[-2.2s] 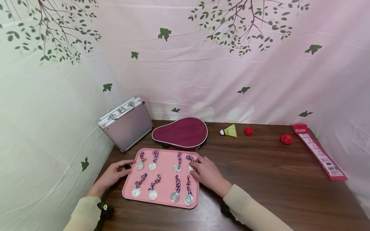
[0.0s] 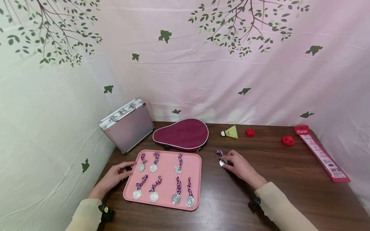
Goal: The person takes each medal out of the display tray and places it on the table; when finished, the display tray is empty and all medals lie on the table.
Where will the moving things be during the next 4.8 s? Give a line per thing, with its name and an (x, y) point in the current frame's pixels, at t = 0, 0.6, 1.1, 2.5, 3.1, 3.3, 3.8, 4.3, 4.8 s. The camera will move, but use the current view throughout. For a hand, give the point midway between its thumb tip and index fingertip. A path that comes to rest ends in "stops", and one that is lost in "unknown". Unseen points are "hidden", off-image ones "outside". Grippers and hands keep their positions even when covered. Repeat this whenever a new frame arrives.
silver medal with striped ribbon: (179, 167) (179, 167) (177, 167) (179, 168) (209, 160) (225, 158) (239, 160) stops
right hand: (224, 163) (202, 165) (180, 170) (180, 172) (211, 163) (227, 160) (241, 164) (235, 163) (197, 192)

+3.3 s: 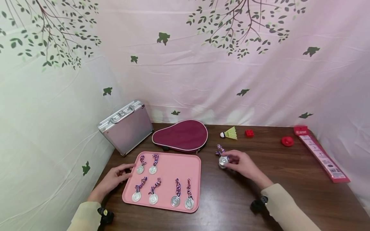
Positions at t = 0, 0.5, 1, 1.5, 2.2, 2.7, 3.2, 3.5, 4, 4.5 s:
silver medal with striped ribbon: (223, 160) (237, 162) stops
silver medal with striped ribbon: (189, 199) (189, 199) (189, 199) (189, 199) (188, 200) (188, 200) (188, 200) (194, 193) (232, 168) (253, 163)
right hand: (226, 162) (240, 166) (234, 165) (195, 194) (190, 206) (189, 206) (188, 206) (195, 198) (235, 171) (256, 167)

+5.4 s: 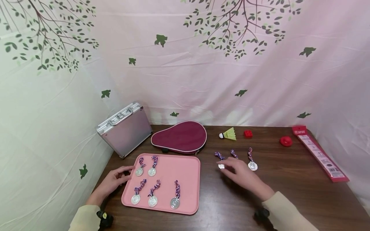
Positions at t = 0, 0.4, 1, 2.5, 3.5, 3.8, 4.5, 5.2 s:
silver medal with striped ribbon: (176, 199) (176, 199) (175, 200) (193, 181) (267, 163) (271, 167) stops
right hand: (223, 169) (185, 187) (174, 207) (197, 184) (272, 165) (275, 170) (263, 166) (200, 179)

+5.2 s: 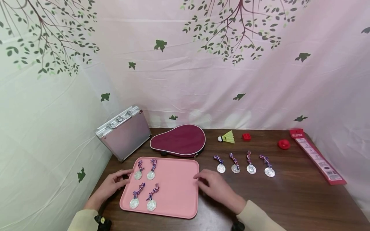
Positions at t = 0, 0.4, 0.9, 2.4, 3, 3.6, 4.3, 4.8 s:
silver medal with striped ribbon: (151, 201) (151, 201) (151, 203) (152, 202) (174, 196) (216, 190) (220, 194) (221, 192)
right hand: (198, 182) (170, 197) (152, 206) (151, 208) (174, 202) (217, 195) (221, 199) (198, 186)

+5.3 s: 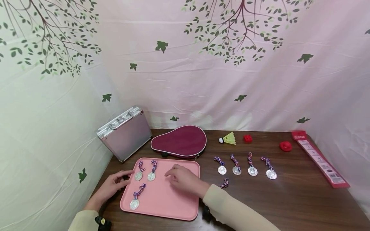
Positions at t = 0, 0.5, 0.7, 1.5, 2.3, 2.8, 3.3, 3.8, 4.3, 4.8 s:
silver medal with striped ribbon: (152, 174) (151, 175) (150, 176) (150, 176) (167, 185) (198, 184) (234, 188) (245, 195) stops
right hand: (170, 180) (153, 178) (150, 178) (151, 181) (168, 190) (201, 188) (239, 193) (248, 199) (247, 200) (222, 194)

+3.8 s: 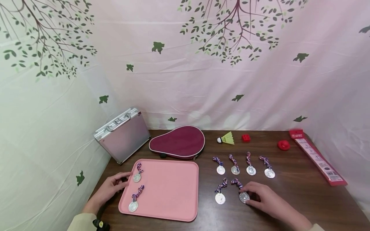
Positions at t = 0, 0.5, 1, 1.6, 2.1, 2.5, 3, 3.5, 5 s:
silver medal with striped ribbon: (134, 203) (134, 203) (134, 203) (134, 203) (134, 203) (132, 205) (131, 205) (132, 204) (145, 204)
right hand: (247, 199) (245, 200) (220, 194) (174, 199) (144, 205) (133, 207) (131, 209) (132, 209) (144, 210)

